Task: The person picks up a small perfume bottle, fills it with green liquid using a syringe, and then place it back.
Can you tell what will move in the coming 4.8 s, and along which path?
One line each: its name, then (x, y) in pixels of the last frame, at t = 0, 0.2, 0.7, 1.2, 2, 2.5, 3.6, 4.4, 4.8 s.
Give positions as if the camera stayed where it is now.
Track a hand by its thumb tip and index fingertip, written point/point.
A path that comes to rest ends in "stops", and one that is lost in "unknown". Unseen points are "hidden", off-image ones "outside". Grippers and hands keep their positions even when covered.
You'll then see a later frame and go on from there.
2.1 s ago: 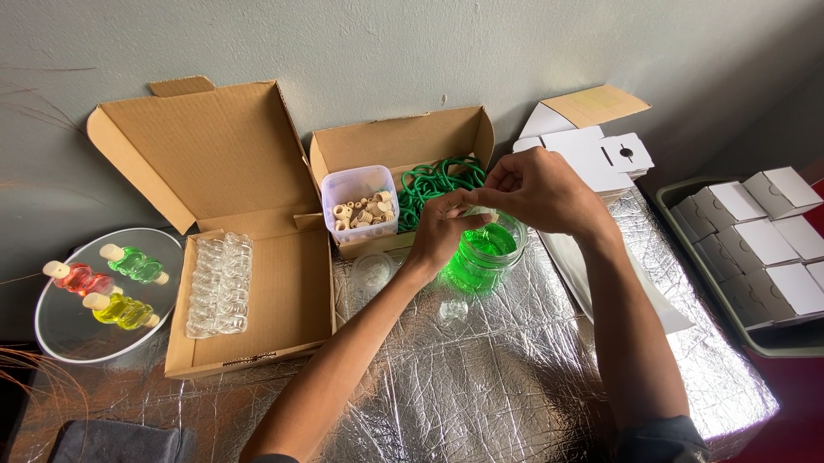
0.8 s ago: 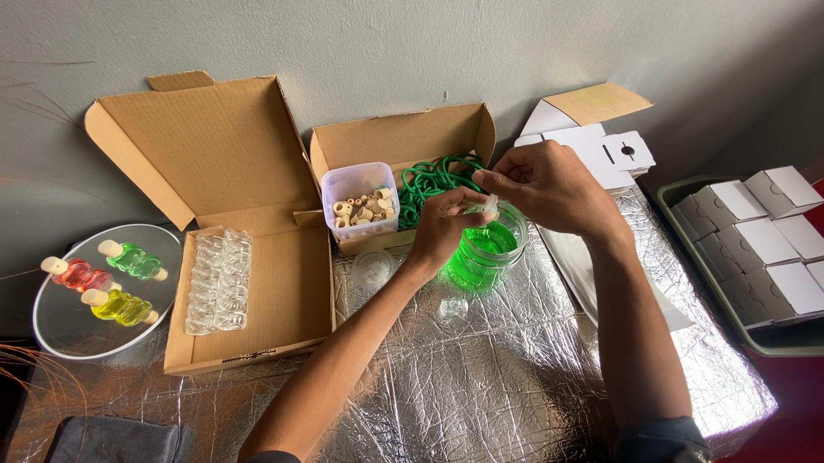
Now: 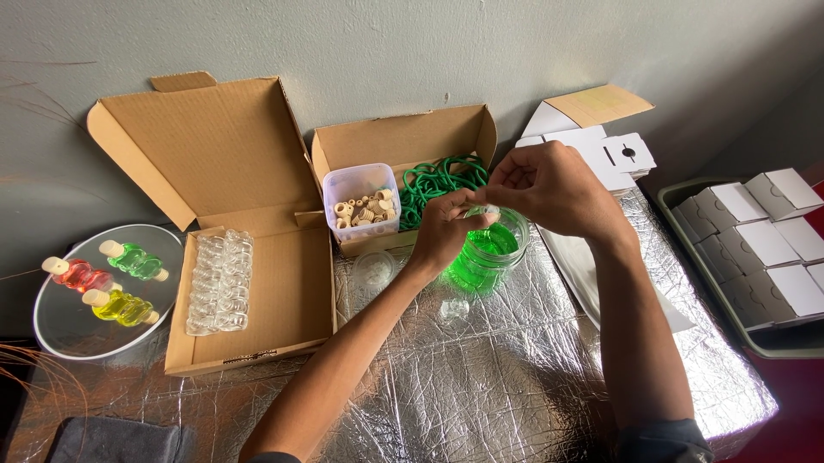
clear plastic syringe: (491, 210) (491, 209) (494, 206) (518, 206) (517, 204) (495, 209) (431, 242) (425, 246) (423, 247)
small clear glass perfume bottle: (455, 310) (455, 310) (455, 310) (455, 310) (454, 313) (425, 292) stops
left hand: (496, 216)/(496, 201) (497, 215)/(496, 200) (498, 212)/(497, 196) (467, 195)/(471, 191) (450, 319)/(454, 302) (433, 303)/(426, 287) (428, 305)/(423, 281) stops
right hand: (481, 204)/(492, 197) (490, 207)/(493, 191) (497, 196)/(497, 181) (535, 180)/(532, 167) (529, 173)/(520, 164) (503, 173)/(502, 147) (432, 207)/(439, 187) (427, 214)/(433, 194) (428, 214)/(433, 199)

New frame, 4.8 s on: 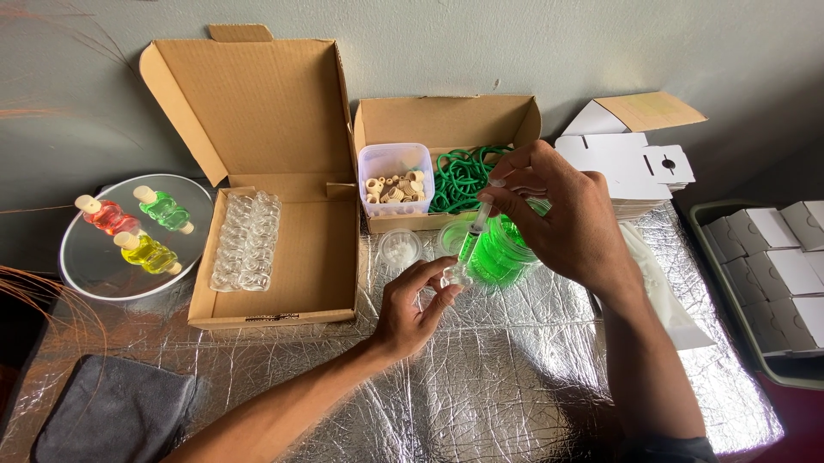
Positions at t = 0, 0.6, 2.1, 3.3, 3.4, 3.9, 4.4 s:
clear plastic syringe: (478, 225) (469, 230) (457, 232) (451, 233) stops
small clear glass perfume bottle: (455, 277) (453, 277) (441, 273) stops
left hand: (454, 289)/(454, 261) (452, 288)/(452, 261) (441, 285)/(444, 256) stops
right hand: (487, 193)/(495, 178) (481, 196)/(490, 182) (474, 202)/(486, 187) (464, 209)/(473, 198) (464, 210)/(472, 197) (459, 212)/(472, 200) (457, 214)/(471, 204)

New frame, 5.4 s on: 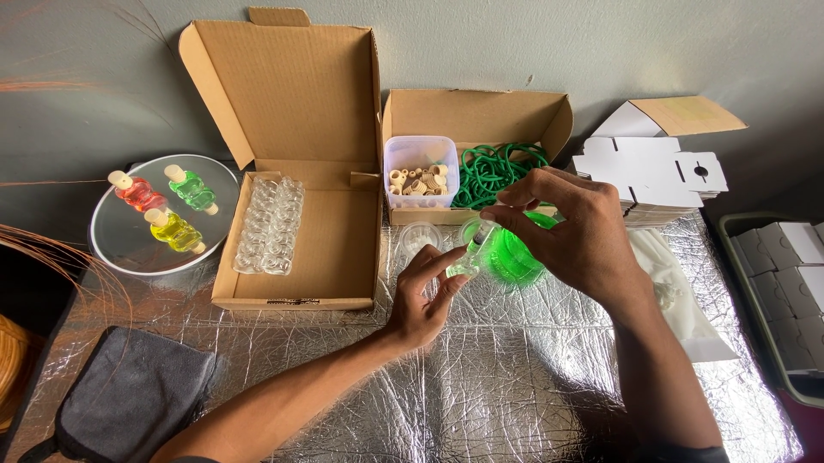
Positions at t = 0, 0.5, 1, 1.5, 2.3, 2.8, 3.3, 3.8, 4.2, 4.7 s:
clear plastic syringe: (482, 233) (479, 234) (480, 236) (478, 239) (484, 247) (481, 244) (485, 253) (492, 246) (529, 216) (556, 217)
right hand: (487, 214)/(501, 208) (485, 216)/(500, 215) (483, 212)/(497, 221) (480, 214)/(493, 227) (486, 237)/(488, 216) (485, 231)/(486, 213) (485, 253)/(498, 255) (483, 264)/(485, 249) (540, 217)/(533, 218) (556, 210)/(553, 208)

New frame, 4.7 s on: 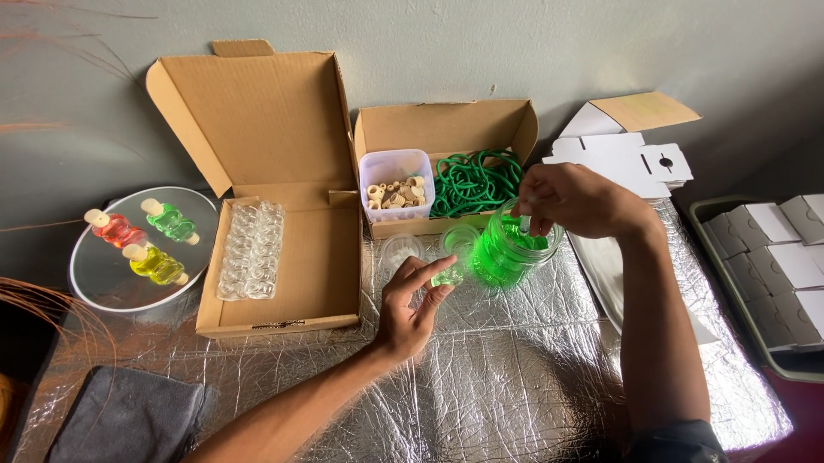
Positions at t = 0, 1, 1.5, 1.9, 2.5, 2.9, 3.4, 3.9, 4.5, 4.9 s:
clear plastic syringe: (525, 219) (536, 219) (537, 219) (536, 217) (537, 213) (537, 213) (537, 212) (536, 213) (538, 213) (539, 206)
right hand: (525, 212)/(522, 210) (540, 214)/(546, 215) (540, 207)/(539, 205) (538, 207)/(538, 204) (542, 202)/(537, 198) (563, 202)/(534, 201) (562, 201)/(532, 204) (557, 201)/(532, 206) (538, 200)/(535, 208) (544, 198)/(539, 199)

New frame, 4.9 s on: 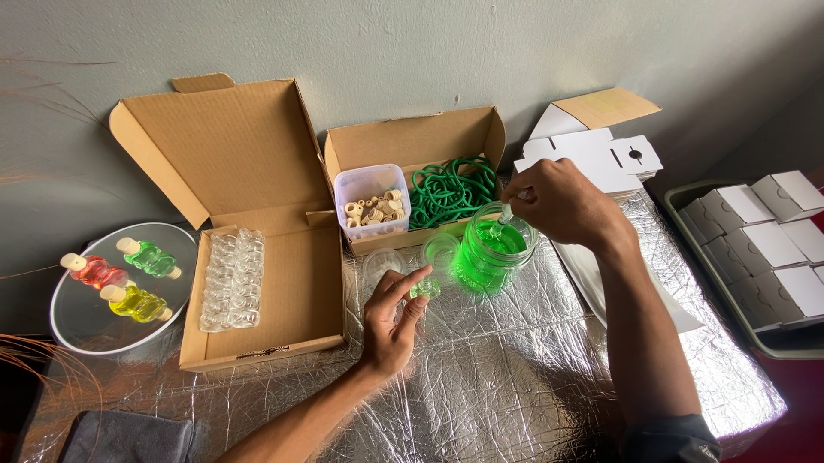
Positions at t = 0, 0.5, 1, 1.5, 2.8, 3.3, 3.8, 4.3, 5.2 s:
right hand: (509, 204)/(506, 205) (516, 209)/(518, 214) (524, 202)/(515, 215) (528, 206)/(511, 213) (519, 207)/(508, 213) (518, 202)/(521, 218) (523, 200)/(524, 219) (522, 208)/(509, 212) (519, 210)/(508, 205)

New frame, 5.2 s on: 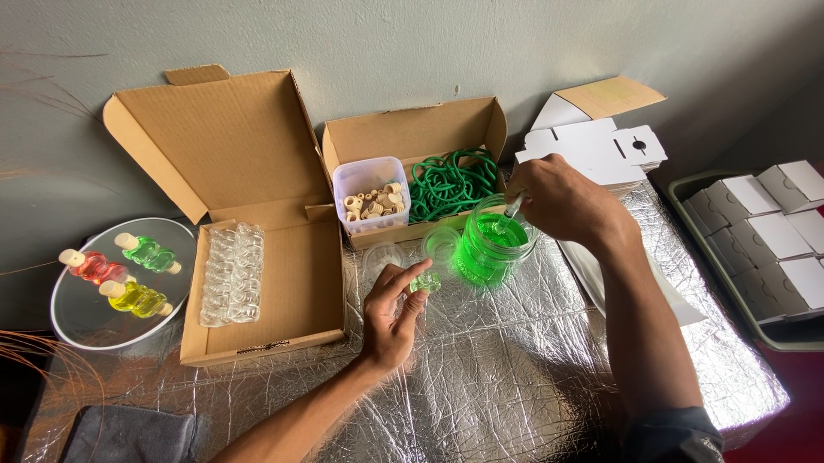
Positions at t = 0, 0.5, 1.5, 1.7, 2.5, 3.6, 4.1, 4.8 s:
clear plastic syringe: (514, 206) (509, 204) (510, 193) (509, 189) (465, 206) (427, 241) (410, 239) (412, 235)
right hand: (521, 203)/(509, 198) (530, 192)/(509, 189) (517, 178)/(510, 166) (517, 179)/(512, 156) (493, 188)/(470, 161) (456, 223)/(427, 203) (415, 237)/(413, 201) (415, 254)/(422, 202)

